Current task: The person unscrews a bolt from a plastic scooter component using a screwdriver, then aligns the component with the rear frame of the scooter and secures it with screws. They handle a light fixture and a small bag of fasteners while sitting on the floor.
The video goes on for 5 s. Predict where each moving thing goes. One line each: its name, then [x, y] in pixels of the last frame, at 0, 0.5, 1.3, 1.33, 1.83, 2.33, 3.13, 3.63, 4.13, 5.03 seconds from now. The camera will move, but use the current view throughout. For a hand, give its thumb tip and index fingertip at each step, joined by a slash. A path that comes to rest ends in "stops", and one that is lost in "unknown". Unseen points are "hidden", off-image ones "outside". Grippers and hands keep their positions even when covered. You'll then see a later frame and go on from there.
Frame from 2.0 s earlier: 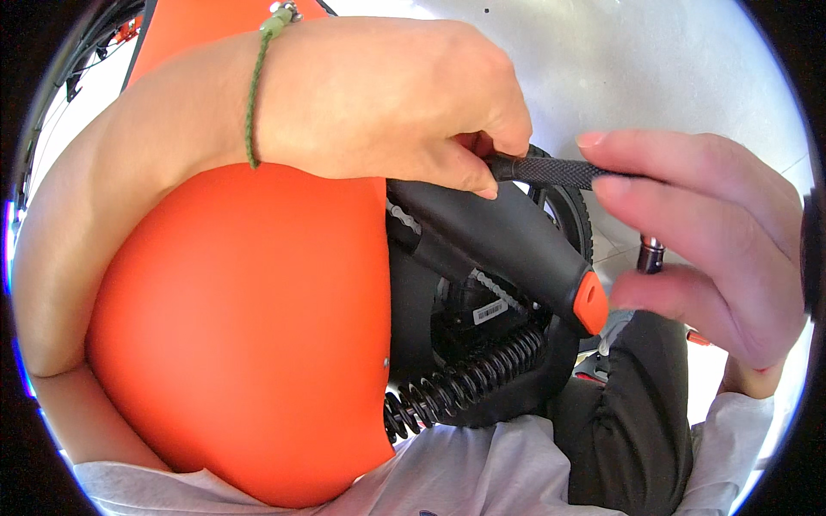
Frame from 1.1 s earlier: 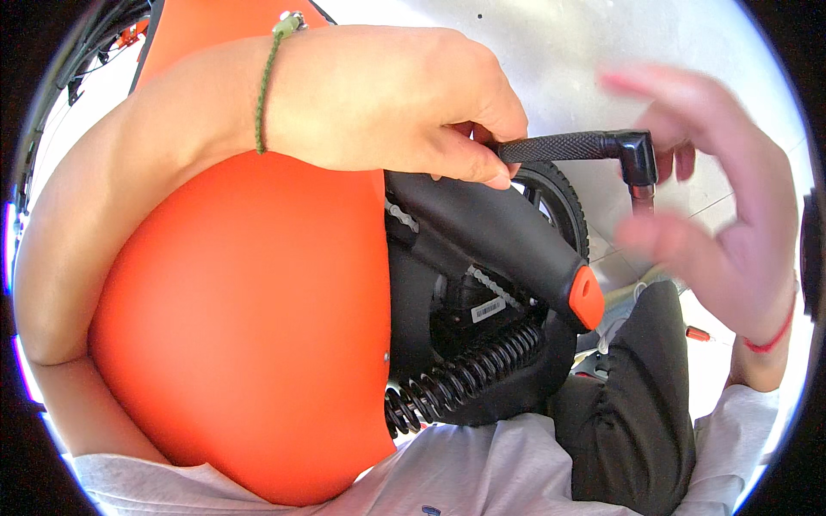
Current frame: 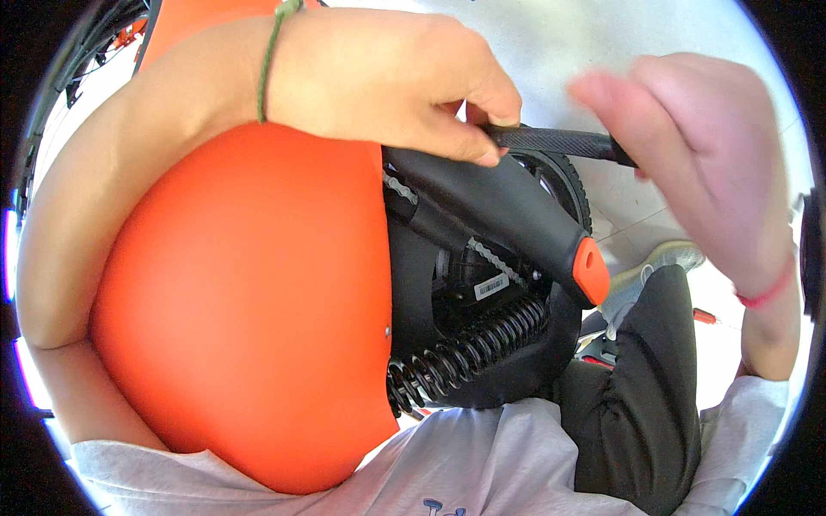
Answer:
black L-shaped socket screwdriver: [558, 141] [519, 94] [461, 66] [459, 58] [484, 68] [477, 75] [466, 51] [451, 54] [450, 62] [669, 426]
left hand: [478, 147]/[499, 132] [466, 142]/[472, 126] [428, 134]/[435, 125] [433, 128]/[437, 117] [449, 112]/[462, 110] [440, 132]/[434, 133] [465, 98]/[451, 105] [475, 93]/[449, 104] [460, 111]/[451, 112] unknown
right hand: [600, 103]/[627, 105] [588, 83]/[612, 85] [578, 70]/[584, 24] [565, 53]/[587, 28] outside outside/[502, 12] [511, 7]/[511, 30] outside/[566, 32] outside/[511, 28] [688, 428]/[680, 422]

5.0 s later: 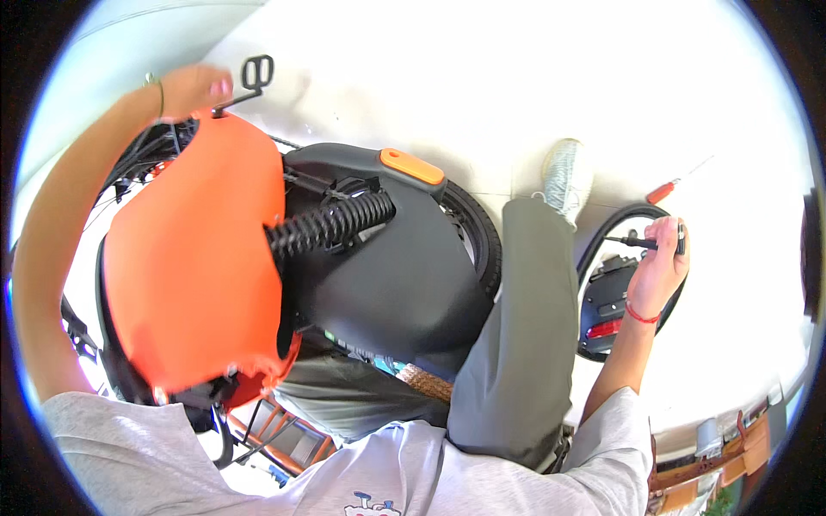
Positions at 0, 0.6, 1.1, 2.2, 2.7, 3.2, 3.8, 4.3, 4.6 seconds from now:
black L-shaped socket screwdriver: [649, 244] [642, 427] [442, 499] [226, 445] [215, 425] [631, 501] [607, 330] [646, 420] outside
orange and black electric scooter: [239, 258] [239, 258] [195, 259] [215, 239] [203, 280] [235, 280] stops
black panel with red tail light: [607, 307] [607, 307] [607, 307] [607, 307] [607, 307] [607, 307] [612, 310] [622, 441] outside
left hand: [225, 99]/[223, 97] [145, 408]/[140, 389] [213, 410]/[199, 400] [89, 309]/[95, 309] unknown
right hand: [663, 218]/[651, 227] [689, 422]/[691, 400] [420, 502]/[411, 485] [212, 429]/[207, 417] [200, 424]/[203, 410] [637, 484]/[632, 467] [612, 308]/[612, 316] [630, 414]/[633, 409] [496, 515]/outside

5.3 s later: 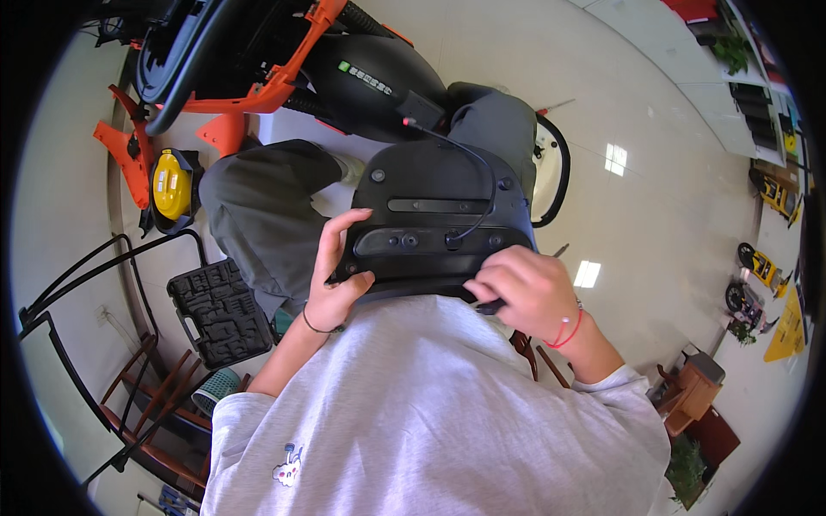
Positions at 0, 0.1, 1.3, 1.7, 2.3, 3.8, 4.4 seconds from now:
black L-shaped socket screwdriver: [516, 288] [533, 295] [547, 279] [509, 268] [548, 212] hidden [560, 195]
black panel with red tail light: [436, 219] [437, 223] [447, 242] [433, 251] [337, 205] [364, 230] [325, 242]
left hand: [367, 282]/[367, 214] [365, 284]/[366, 219] [365, 287]/[356, 243] [427, 319]/[450, 250] [361, 221]/[362, 212] [306, 201]/[353, 180] [266, 244]/[302, 228]
right hand: [478, 287]/[492, 282] [509, 271]/[525, 270] [504, 287]/[500, 267] [484, 272]/[480, 272] [535, 208]/[531, 214] [509, 173]/[509, 181] [563, 171]/[549, 159]

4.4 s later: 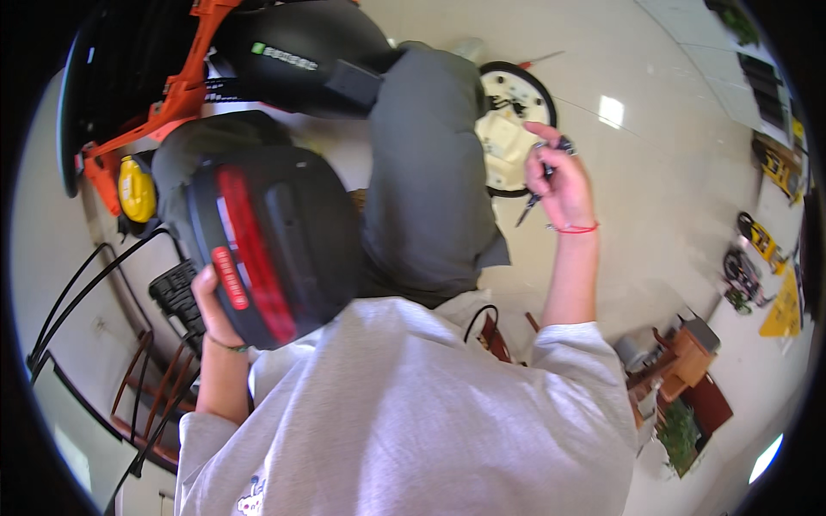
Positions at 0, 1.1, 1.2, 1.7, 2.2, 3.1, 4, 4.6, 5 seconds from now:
black L-shaped socket screwdriver: [545, 178] [491, 137] [498, 136] [598, 138] [482, 322] [472, 343] [465, 335] [465, 331] [469, 319]
black panel with red tail light: [274, 245] [262, 236] [262, 233] [300, 241] [343, 264] [386, 257] [381, 260] stops
black slotted metal bracket: [498, 104] [485, 111] [491, 112] [574, 86] [381, 303] [416, 328] [401, 319] [400, 316] [406, 293]
left hand: [201, 272]/[236, 246] [171, 250]/[215, 218] [172, 253]/[214, 222] [228, 240]/[272, 230] [284, 240]/[334, 240] [321, 240]/[379, 248] [307, 252]/[374, 244] [307, 246]/[366, 250] [321, 230]/[374, 234]
right hand: [548, 149]/[531, 133] [492, 107]/[495, 114] [493, 105]/[499, 111] [586, 102]/[591, 105] [435, 289]/[452, 289] [436, 351]/[433, 346] [432, 338]/[426, 336] [432, 337]/[425, 332] [442, 315]/[430, 311]

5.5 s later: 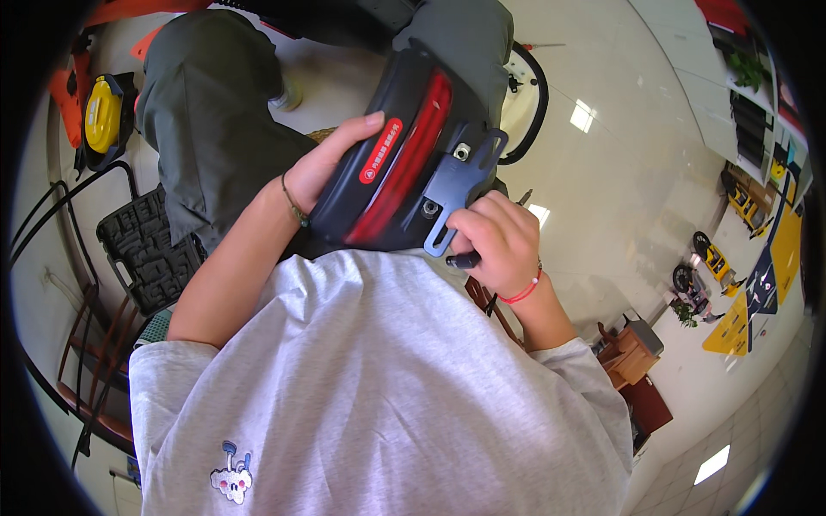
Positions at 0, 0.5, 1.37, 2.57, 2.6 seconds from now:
black L-shaped socket screwdriver: [478, 252] [461, 243] [508, 233] [485, 221] [485, 221]
black panel with red tail light: [407, 155] [422, 148] [419, 140] [413, 142] [412, 141]
black slotted metal bracket: [460, 186] [449, 181] [472, 180] [489, 169] [489, 169]
left hand: [372, 111]/[411, 143] [405, 149]/[391, 115] [428, 230]/[445, 196] [464, 235]/[484, 184] [467, 235]/[486, 184]
right hand: [453, 236]/[454, 220] [445, 225]/[445, 215] [478, 220]/[488, 198] [486, 188]/[477, 190] [485, 189]/[476, 192]

